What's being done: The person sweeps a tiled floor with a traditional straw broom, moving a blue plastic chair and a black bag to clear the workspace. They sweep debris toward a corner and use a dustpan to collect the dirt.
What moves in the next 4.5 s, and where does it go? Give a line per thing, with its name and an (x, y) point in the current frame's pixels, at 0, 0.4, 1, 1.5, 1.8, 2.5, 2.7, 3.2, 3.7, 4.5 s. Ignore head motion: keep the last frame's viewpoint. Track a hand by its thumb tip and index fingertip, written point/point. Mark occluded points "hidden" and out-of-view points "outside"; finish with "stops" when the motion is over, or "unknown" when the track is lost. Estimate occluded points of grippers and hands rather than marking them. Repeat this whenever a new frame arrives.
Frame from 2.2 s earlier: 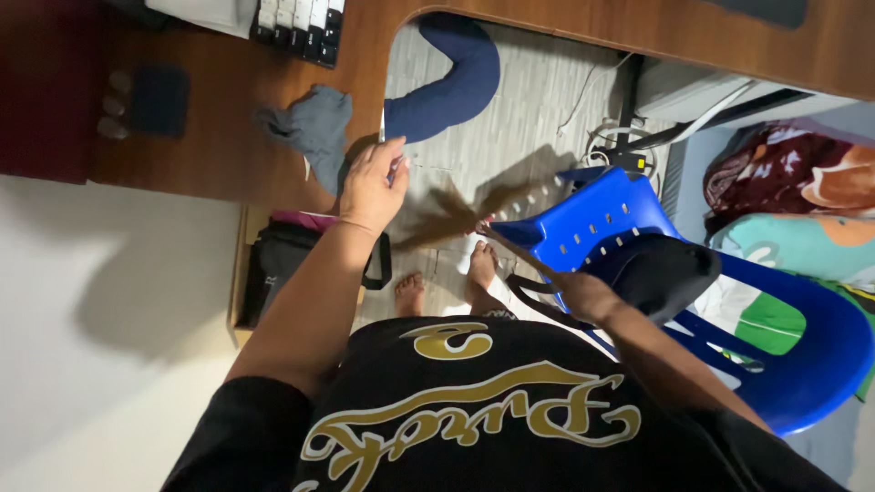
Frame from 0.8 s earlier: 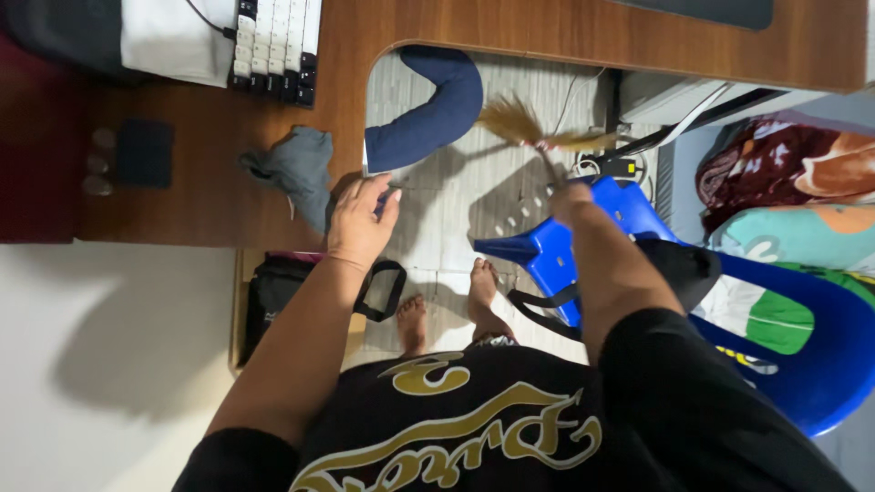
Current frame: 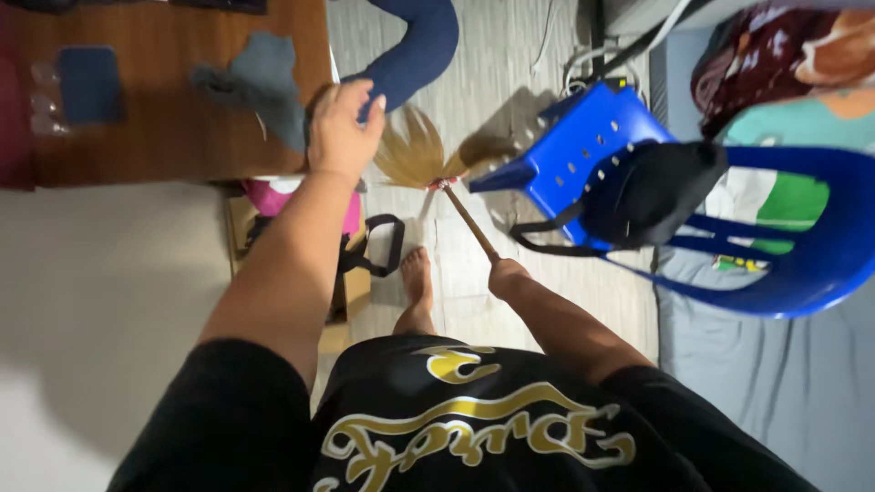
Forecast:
straw broom: (450, 193) (464, 250) (450, 269) (474, 294) (490, 326) (507, 308) (501, 337) (463, 278) (453, 152) (490, 84)
left hand: (378, 101)/(368, 85) (382, 108)/(371, 94) (443, 247)/(447, 230) (398, 367)/(399, 348) (374, 371)/(374, 355) (399, 358)/(400, 342) (392, 365)/(394, 349) (407, 347)/(408, 333) (395, 300)/(398, 287) (390, 258)/(391, 248)
right hand: (498, 277)/(500, 263) (530, 340)/(527, 327) (502, 384)/(502, 357) (512, 376)/(505, 387) (526, 410)/(523, 418) (531, 383)/(523, 390) (534, 424)/(530, 428) (525, 394)/(521, 378) (498, 262)/(495, 258) (504, 155)/(501, 163)

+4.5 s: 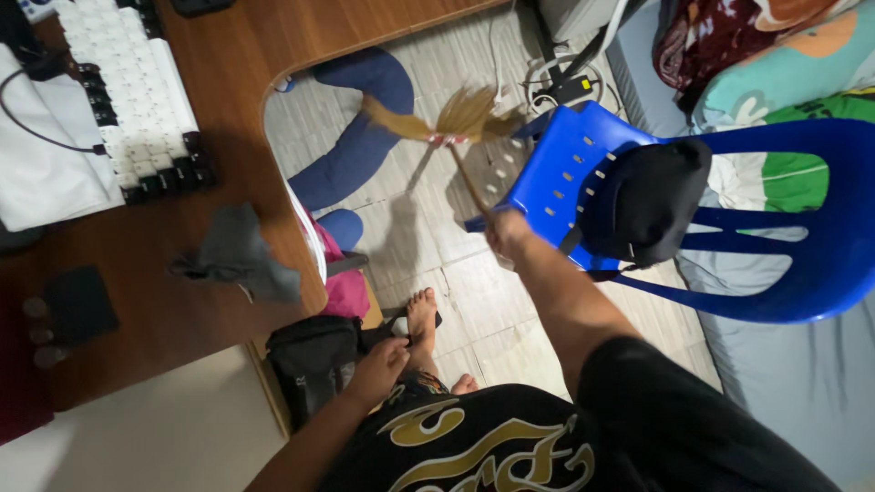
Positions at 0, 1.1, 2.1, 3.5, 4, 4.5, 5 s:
straw broom: (454, 150) (517, 374) (636, 477) (738, 415) (662, 362) (643, 337) (656, 335)
black sling bag: (647, 200) (647, 200) (647, 200) (647, 200) (647, 196) (645, 198) (613, 215)
left hand: (405, 355)/(403, 342) (441, 420)/(442, 405) (493, 419)/(497, 409) (533, 290)/(528, 279) (590, 287)/(585, 277) (541, 299)/(534, 290) (553, 295)/(542, 279)
right hand: (487, 212)/(487, 221) (613, 485)/(599, 469) outside (776, 303)/(804, 289) (660, 245)/(702, 236) (647, 238)/(674, 248) (655, 257)/(662, 253)

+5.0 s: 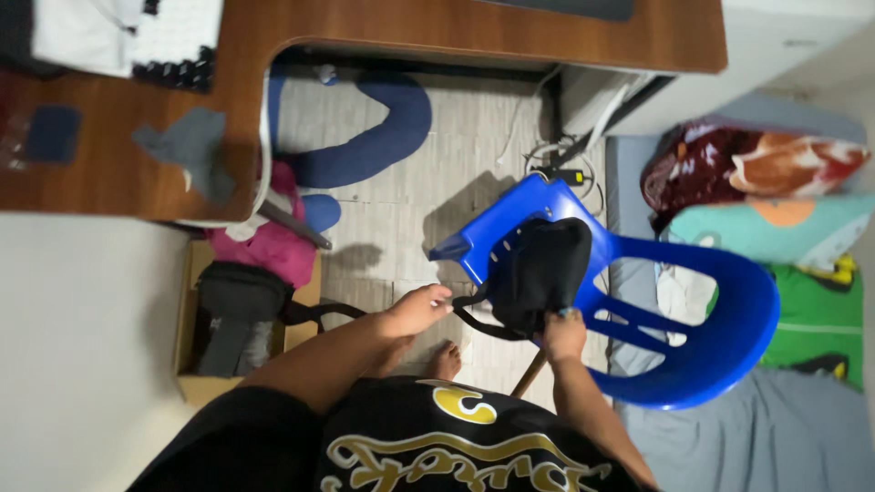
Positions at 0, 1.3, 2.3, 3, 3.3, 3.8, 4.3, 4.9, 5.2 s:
straw broom: (526, 380) (435, 349) (443, 275) (463, 238) (443, 241) (332, 248) (203, 256) (252, 282) (268, 272)
black sling bag: (540, 273) (397, 243) (416, 201) (428, 199) (410, 206) (312, 200) (142, 129) (126, 83) (120, 86)
grey cloth: (189, 148) (194, 137) (381, 23) outside stops
left hand: (451, 309)/(450, 293) (221, 175)/(194, 133) (353, 31)/(346, 7) (376, 155)/(411, 99) (274, 182)/(314, 98) (53, 217)/(30, 199) outside outside outside
right hand: (548, 308)/(557, 309) (409, 291)/(417, 277) (428, 223)/(437, 209) (444, 191)/(451, 179) (423, 197)/(430, 178) (264, 174)/(266, 141) (123, 98)/(109, 51) (230, 169)/(225, 142) (256, 177)/(252, 152)

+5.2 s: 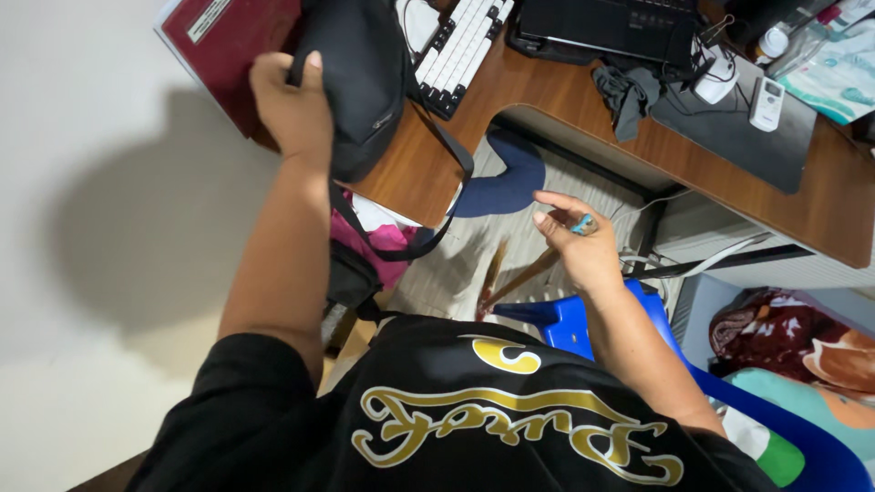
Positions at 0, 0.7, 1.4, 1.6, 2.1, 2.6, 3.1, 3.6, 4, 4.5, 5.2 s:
straw broom: (502, 292) (489, 286) (540, 289) (524, 286) (546, 304) (582, 333) (674, 436) (569, 394) (615, 387) (599, 325) (594, 203)
black sling bag: (349, 79) (344, 68) (348, 122) stops
blue plastic chair: (656, 348) (656, 348) (656, 348) (656, 348) (750, 426) (737, 433) (781, 457) (775, 458) (768, 448) (758, 381) (720, 245)
left hand: (315, 54)/(293, 61) (359, 120)/(354, 109) (544, 316)/(548, 299) (542, 315)/(537, 299) (549, 324)/(551, 304) (588, 370)/(594, 359) (695, 468)/(699, 449) outside outside (687, 437)/(723, 440) (666, 261)/(672, 264)
right hand: (534, 220)/(536, 199) (529, 232)/(526, 221) (558, 294)/(558, 281) (646, 343)/(654, 323) outside outside outside outside outside (764, 443)/(758, 437) (721, 296)/(717, 297)

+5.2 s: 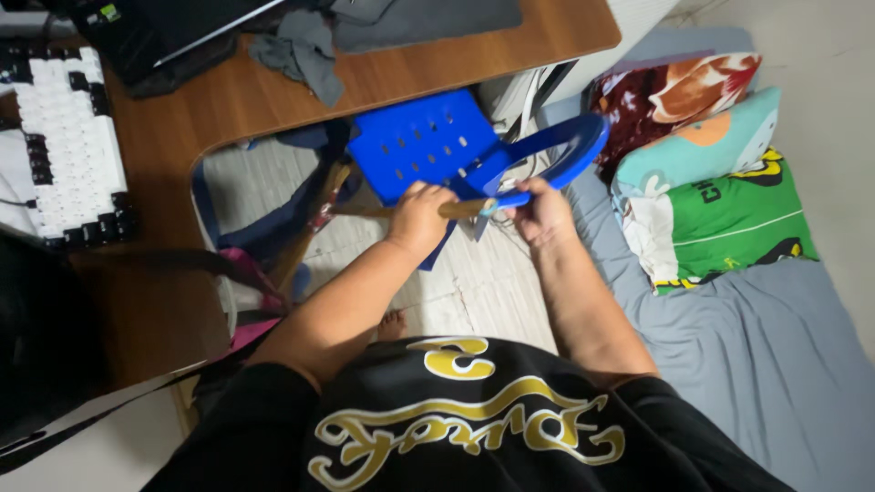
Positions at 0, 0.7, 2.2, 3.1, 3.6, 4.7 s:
straw broom: (342, 210) (340, 150) (373, 159) (428, 277) (542, 334) (586, 338)
blue plastic chair: (472, 161) (467, 141) (450, 146) (442, 149) stops
left hand: (447, 205)/(454, 205) (416, 175)/(426, 170) (382, 160)/(381, 149) (490, 331)/(511, 298) (461, 371)/(471, 343) (475, 373)/(482, 347)
right hand: (525, 181)/(523, 184) (492, 171)/(489, 171) (453, 153)/(446, 155) (499, 321)/(486, 314) (565, 382)/(565, 385) (625, 428)/(617, 423)

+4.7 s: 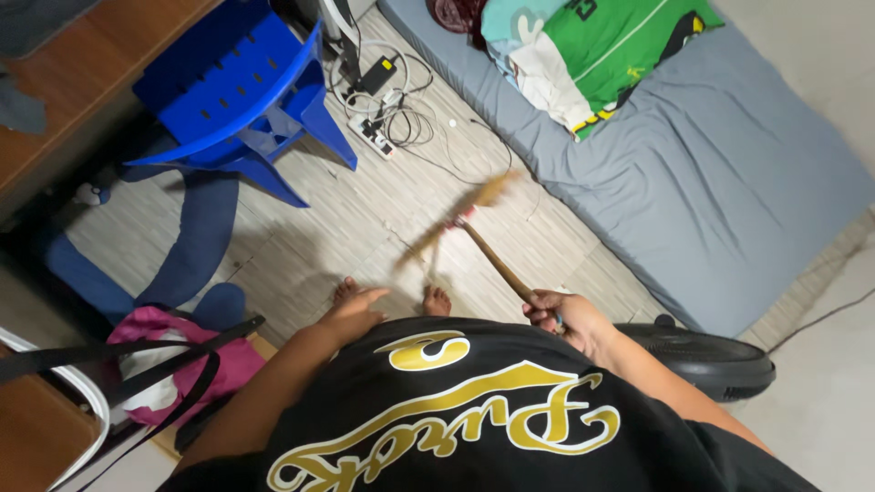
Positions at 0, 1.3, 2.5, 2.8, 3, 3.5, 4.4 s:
straw broom: (472, 232) (466, 73) (433, 21) outside outside outside outside
left hand: (386, 318)/(386, 289) (413, 238)/(411, 212) (286, 40)/(289, 12) (298, 44)/(305, 18) (299, 50)/(309, 22) (298, 52)/(309, 26) (309, 62)/(319, 36)
right hand: (539, 300)/(531, 298) (532, 240)/(536, 215) (483, 129)/(487, 122) (440, 81)/(446, 70) (424, 80)/(430, 72) (443, 104)/(456, 89) (449, 132)/(459, 118)

